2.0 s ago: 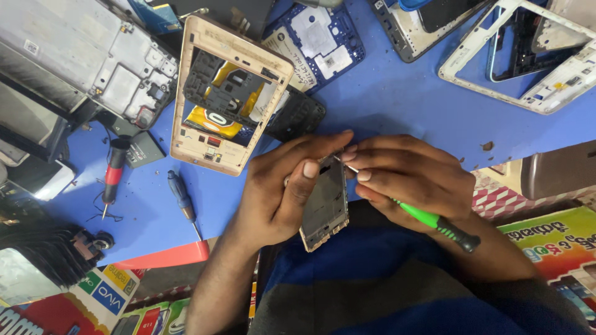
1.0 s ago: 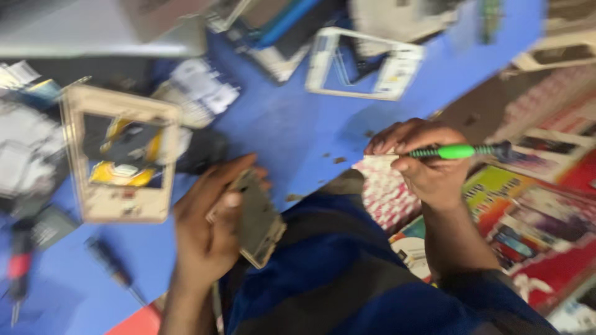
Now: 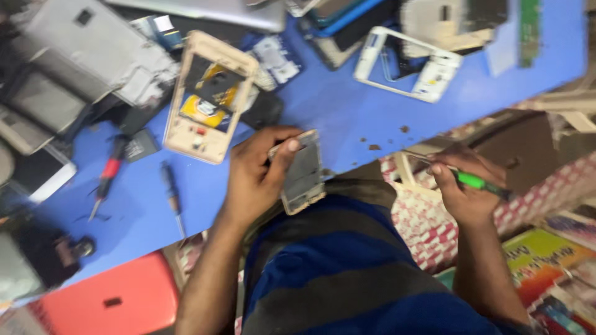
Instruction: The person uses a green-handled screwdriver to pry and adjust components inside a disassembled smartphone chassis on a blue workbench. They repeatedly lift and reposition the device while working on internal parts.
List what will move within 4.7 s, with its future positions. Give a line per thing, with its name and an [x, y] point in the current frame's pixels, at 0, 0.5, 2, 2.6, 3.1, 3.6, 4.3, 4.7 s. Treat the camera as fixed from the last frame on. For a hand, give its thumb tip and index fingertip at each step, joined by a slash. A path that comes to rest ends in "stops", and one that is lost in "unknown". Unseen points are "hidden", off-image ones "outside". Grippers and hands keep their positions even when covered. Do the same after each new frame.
gold-edged smartphone chassis: [300, 173] [299, 136] [297, 120] [301, 137] [294, 161] [297, 162] [294, 144] [306, 131]
green-handled screwdriver: [464, 178] [361, 153] [337, 154] [352, 139] [368, 147] [355, 149] [332, 162] [405, 141]
left hand: [295, 141]/[297, 135] [260, 127]/[283, 116] [279, 141]/[267, 94] [278, 145]/[282, 105] [281, 139]/[283, 110] [288, 148]/[285, 116] [280, 142]/[266, 128] [270, 143]/[252, 131]
right hand: [436, 162]/[438, 160] [332, 152]/[334, 137] [310, 147]/[314, 139] [326, 137]/[336, 128] [339, 140]/[343, 131] [322, 142]/[328, 136] [313, 147]/[312, 139] [389, 122]/[385, 106]

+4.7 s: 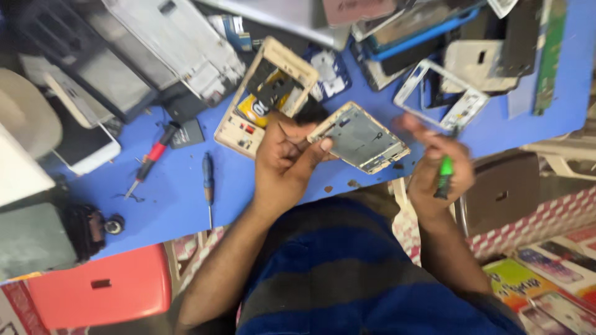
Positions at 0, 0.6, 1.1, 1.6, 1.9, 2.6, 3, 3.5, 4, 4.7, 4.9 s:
gold-edged smartphone chassis: [359, 138] [428, 126] [517, 93] [521, 93] [494, 95] [491, 96] [487, 94] [480, 94] [476, 97] [380, 176] [382, 166]
green-handled screwdriver: [447, 162] [482, 172] [523, 162] [529, 165] [524, 161] [523, 163] [520, 161] [516, 159] [513, 160] [435, 135] [470, 141]
left hand: [323, 143]/[308, 129] [322, 129]/[326, 115] [301, 115]/[301, 108] [305, 117]/[305, 111] [314, 126]/[315, 119] [317, 127]/[319, 119] [314, 124]/[316, 116] [309, 121]/[313, 115] [307, 119]/[311, 113] [367, 193]/[371, 148] [357, 185]/[371, 156]
right hand: [436, 143]/[433, 128] [458, 157]/[470, 155] [503, 146]/[516, 142] [516, 155]/[521, 144] [508, 153]/[512, 139] [507, 155]/[514, 141] [505, 152]/[511, 137] [502, 152]/[506, 136] [499, 152]/[501, 137] [399, 139]/[409, 121] [443, 143]/[438, 113]

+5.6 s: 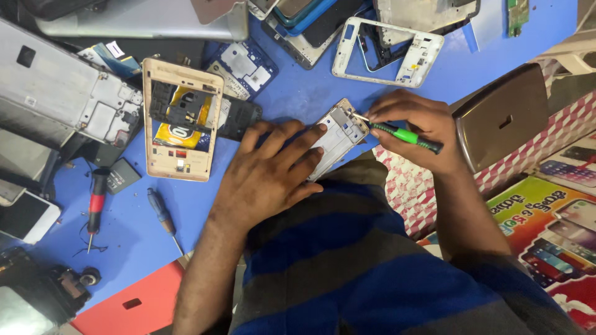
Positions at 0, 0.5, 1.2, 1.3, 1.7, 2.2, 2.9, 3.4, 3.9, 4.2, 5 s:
left hand: [318, 192]/[314, 157] [320, 187]/[309, 161] [318, 182]/[308, 166] [317, 182]/[308, 166] [319, 182]/[309, 169] stops

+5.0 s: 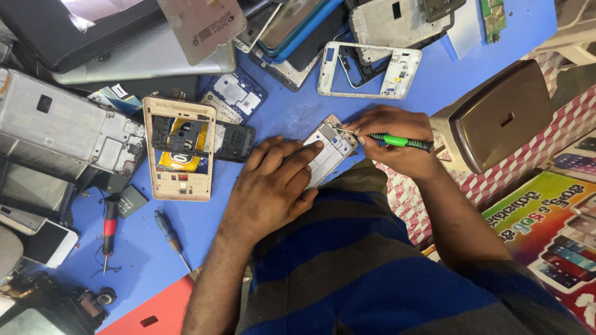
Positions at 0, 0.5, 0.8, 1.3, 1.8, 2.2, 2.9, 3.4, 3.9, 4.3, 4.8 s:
green-handled screwdriver: [386, 139] [387, 138] [388, 137] [386, 137] [385, 139] [386, 137] [386, 137] [386, 135] [407, 128] [398, 149] [363, 144]
right hand: [358, 139]/[359, 135] [359, 137]/[361, 133] [360, 137]/[361, 133] [359, 136]/[359, 131] [358, 137]/[358, 132] [357, 136]/[357, 131] [358, 136]/[357, 131] [357, 134]/[357, 130] [376, 132]/[377, 128] [375, 148]/[366, 135] [349, 154]/[344, 148]

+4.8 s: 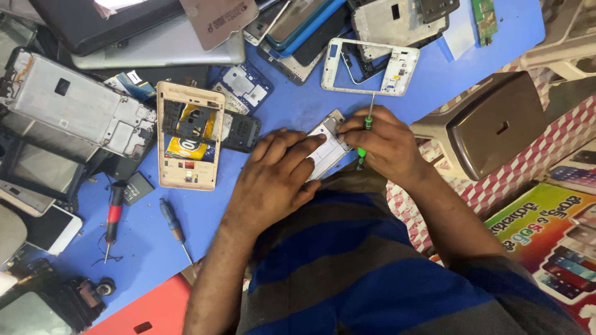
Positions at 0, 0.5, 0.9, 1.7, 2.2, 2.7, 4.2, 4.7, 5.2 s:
gold-edged smartphone chassis: [319, 149] [319, 151] [320, 148] [328, 150] [326, 145] [303, 148] [322, 136] stops
green-handled screwdriver: [366, 135] [385, 137] [485, 116] [483, 133] [424, 150] [440, 139] [380, 153] [374, 158] [375, 157]
left hand: [315, 186]/[314, 159] [314, 186]/[314, 158] [314, 185]/[312, 159] [318, 181]/[306, 170] [317, 181]/[316, 139] [260, 154]/[254, 140] [321, 172]/[313, 143] [318, 168]/[311, 140] [319, 165]/[311, 141]
right hand: [352, 145]/[348, 137] [364, 144]/[364, 138] [468, 122]/[463, 120] [470, 125]/[460, 122] [407, 142]/[407, 137] [430, 120]/[420, 124] [355, 141]/[359, 136] [352, 148]/[354, 142] [355, 146]/[358, 143]

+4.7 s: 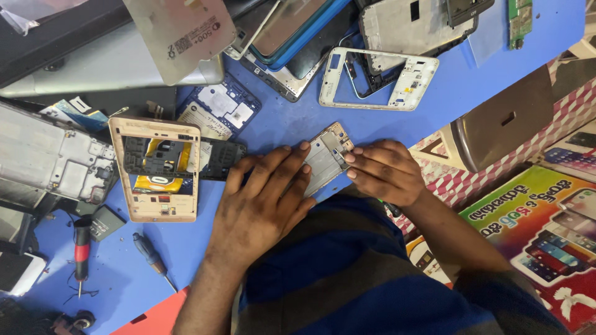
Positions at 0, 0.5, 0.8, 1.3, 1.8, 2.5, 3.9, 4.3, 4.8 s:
gold-edged smartphone chassis: [316, 163] [315, 162] [316, 163] [316, 163] [314, 164] [314, 168] [307, 173] [303, 174] [302, 176]
green-handled screwdriver: [372, 186] [374, 185] [375, 185] [378, 188] [388, 175] [390, 174] [387, 180] [383, 178] [380, 178]
left hand: [311, 201]/[303, 173] [312, 197]/[303, 172] [311, 199]/[304, 173] [311, 200]/[303, 175] [309, 201]/[302, 174] [309, 208]/[306, 176] [303, 203]/[301, 179] [301, 204]/[309, 163] [318, 199]/[304, 159]
right hand: [348, 172]/[350, 168] [351, 170]/[355, 169] [350, 169]/[356, 170] [355, 170]/[358, 170] [359, 165]/[358, 159] [353, 165]/[357, 160] [369, 181]/[376, 162] [377, 188]/[369, 172] [366, 184]/[359, 168]

